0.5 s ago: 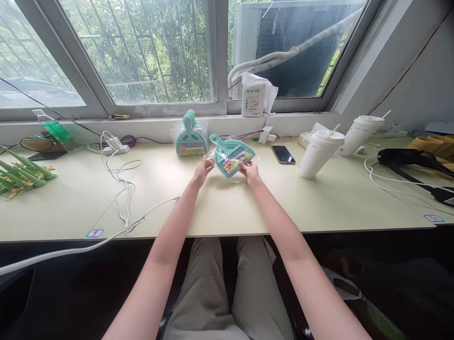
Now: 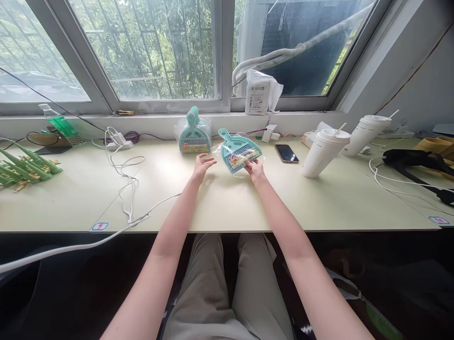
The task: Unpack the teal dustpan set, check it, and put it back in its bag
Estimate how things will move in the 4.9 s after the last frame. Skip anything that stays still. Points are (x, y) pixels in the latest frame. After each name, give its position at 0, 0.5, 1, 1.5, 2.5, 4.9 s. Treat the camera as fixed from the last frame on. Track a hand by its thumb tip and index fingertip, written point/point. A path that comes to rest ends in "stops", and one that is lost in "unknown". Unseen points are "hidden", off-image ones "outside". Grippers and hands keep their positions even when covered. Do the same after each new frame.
teal dustpan: (239, 151) (240, 151) (240, 152) (239, 153) (239, 154) (227, 163)
teal hand brush: (239, 151) (240, 151) (240, 152) (239, 153) (239, 154) (228, 167)
clear plastic bag: (237, 153) (238, 153) (238, 154) (237, 155) (235, 156) (160, 169)
colorful label card: (243, 158) (243, 158) (243, 157) (242, 158) (242, 160) (273, 154)
left hand: (214, 162)/(207, 155) (215, 162)/(208, 156) (215, 160)/(209, 155) (214, 160)/(209, 154) (213, 159)/(207, 154) (216, 159)/(220, 160)
right hand: (244, 159)/(249, 157) (245, 159)/(250, 158) (245, 160)/(250, 158) (245, 159)/(249, 157) (243, 160)/(248, 158) (244, 159)/(238, 161)

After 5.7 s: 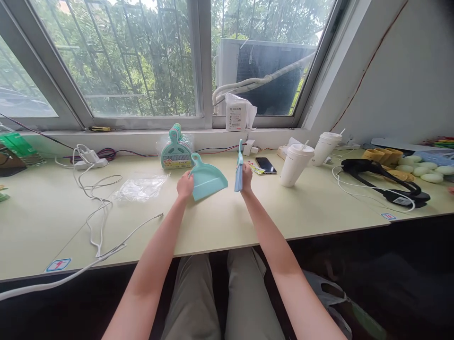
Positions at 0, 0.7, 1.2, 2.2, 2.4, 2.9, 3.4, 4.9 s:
teal dustpan: (207, 180) (200, 187) (208, 189) (227, 188) (228, 188) (228, 192) (218, 179) (210, 175)
teal hand brush: (239, 172) (241, 190) (246, 193) (228, 189) (229, 189) (228, 195) (219, 183) (212, 177)
colorful label card: (257, 168) (257, 168) (257, 168) (257, 168) (257, 168) (257, 168) (257, 168) (230, 159)
left hand: (192, 175)/(193, 173) (183, 176)/(180, 179) (191, 182)/(192, 189) (206, 187)/(215, 186) (206, 189)/(214, 188) (207, 182)/(208, 167) (212, 180)/(208, 175) (209, 178)/(203, 174)
right hand: (240, 163)/(233, 168) (234, 182)/(237, 179) (239, 185)/(241, 181) (220, 187)/(219, 184) (220, 187)/(218, 185) (219, 186)/(218, 182) (241, 166)/(241, 160) (227, 170)/(229, 162)

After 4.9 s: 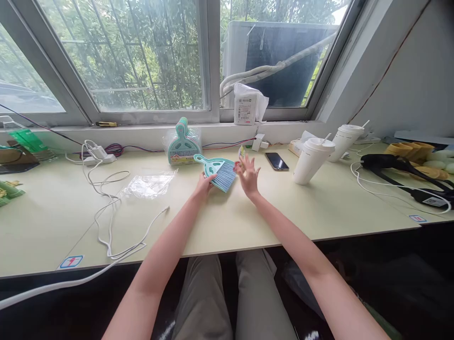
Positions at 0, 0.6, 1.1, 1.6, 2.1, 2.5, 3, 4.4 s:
teal dustpan: (219, 172) (221, 169) (225, 170) (232, 168) (231, 173) (228, 178) (229, 180) (232, 163)
teal hand brush: (221, 174) (222, 171) (226, 171) (232, 169) (231, 174) (228, 179) (229, 180) (233, 165)
clear plastic bag: (148, 185) (148, 185) (148, 185) (185, 176) (194, 180) (185, 179) (190, 177) (227, 160)
colorful label card: (242, 155) (229, 174) (233, 175) (238, 172) (236, 175) (233, 179) (233, 181) (238, 172)
left hand: (218, 175)/(211, 170) (220, 179)/(214, 169) (220, 175)/(219, 170) (203, 183)/(206, 178) (207, 176)/(200, 175) (188, 177)/(188, 177) (191, 174)/(191, 174) (224, 172)/(228, 170)
right hand: (238, 166)/(239, 158) (230, 172)/(230, 166) (232, 175)/(232, 174) (239, 174)/(240, 172) (238, 176)/(238, 174) (235, 180)/(234, 177) (235, 181)/(235, 178) (235, 172)/(238, 171)

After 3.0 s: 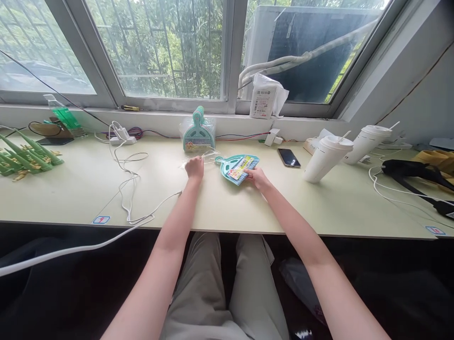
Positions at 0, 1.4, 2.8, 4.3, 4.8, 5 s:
teal dustpan: (238, 168) (243, 152) (245, 153) (226, 162) stops
teal hand brush: (238, 168) (243, 154) (245, 154) (228, 162) (231, 160) (229, 163)
clear plastic bag: (201, 162) (239, 147) (243, 148) (224, 155) stops
colorful label card: (242, 168) (247, 160) (250, 159) (237, 160) stops
left hand: (202, 159)/(202, 160) (234, 159)/(237, 159) (238, 165)/(244, 163) (237, 162)/(243, 153) stops
right hand: (243, 170)/(243, 167) (244, 161)/(247, 161) (245, 162)/(248, 160) (233, 169)/(234, 166) stops

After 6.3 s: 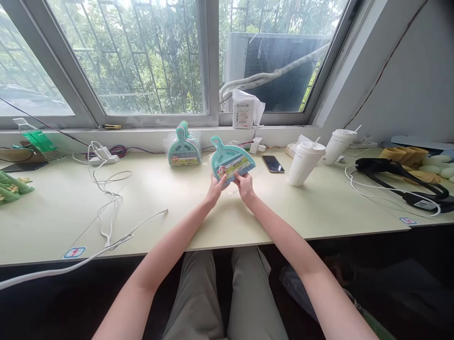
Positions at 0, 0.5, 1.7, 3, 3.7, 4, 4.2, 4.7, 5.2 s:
teal dustpan: (231, 161) (230, 161) (227, 162) (227, 163) (218, 171) (221, 171) (229, 176) (218, 171) (223, 173)
teal hand brush: (231, 162) (230, 162) (227, 163) (227, 164) (218, 171) (221, 171) (229, 176) (218, 171) (223, 173)
clear plastic bag: (231, 162) (229, 162) (226, 163) (226, 166) (217, 173) (220, 174) (229, 179) (218, 173) (222, 175)
colorful label card: (235, 168) (233, 168) (231, 170) (231, 171) (221, 178) (225, 179) (231, 184) (221, 177) (226, 180)
left hand: (226, 173)/(220, 166) (225, 173)/(220, 168) (224, 175)/(216, 166) (223, 177)/(217, 168) (215, 180)/(213, 174) (218, 181)/(216, 175) (222, 184)/(221, 177) (211, 180)/(212, 176) (217, 182)/(217, 178)
right hand: (232, 171)/(236, 169) (233, 171)/(235, 169) (232, 173)/(233, 169) (234, 173)/(233, 171) (237, 173)/(235, 174) (238, 173)/(237, 175) (246, 167)/(245, 171) (236, 174)/(236, 172) (238, 173)/(241, 175)

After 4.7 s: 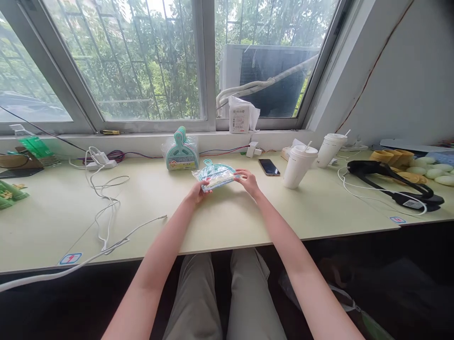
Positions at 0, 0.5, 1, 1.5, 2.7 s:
teal dustpan: (216, 175) (221, 176) (222, 176) (227, 168) (225, 170)
teal hand brush: (216, 175) (221, 176) (222, 176) (227, 169) (225, 171)
clear plastic bag: (216, 177) (220, 178) (222, 179) (227, 171) (225, 173)

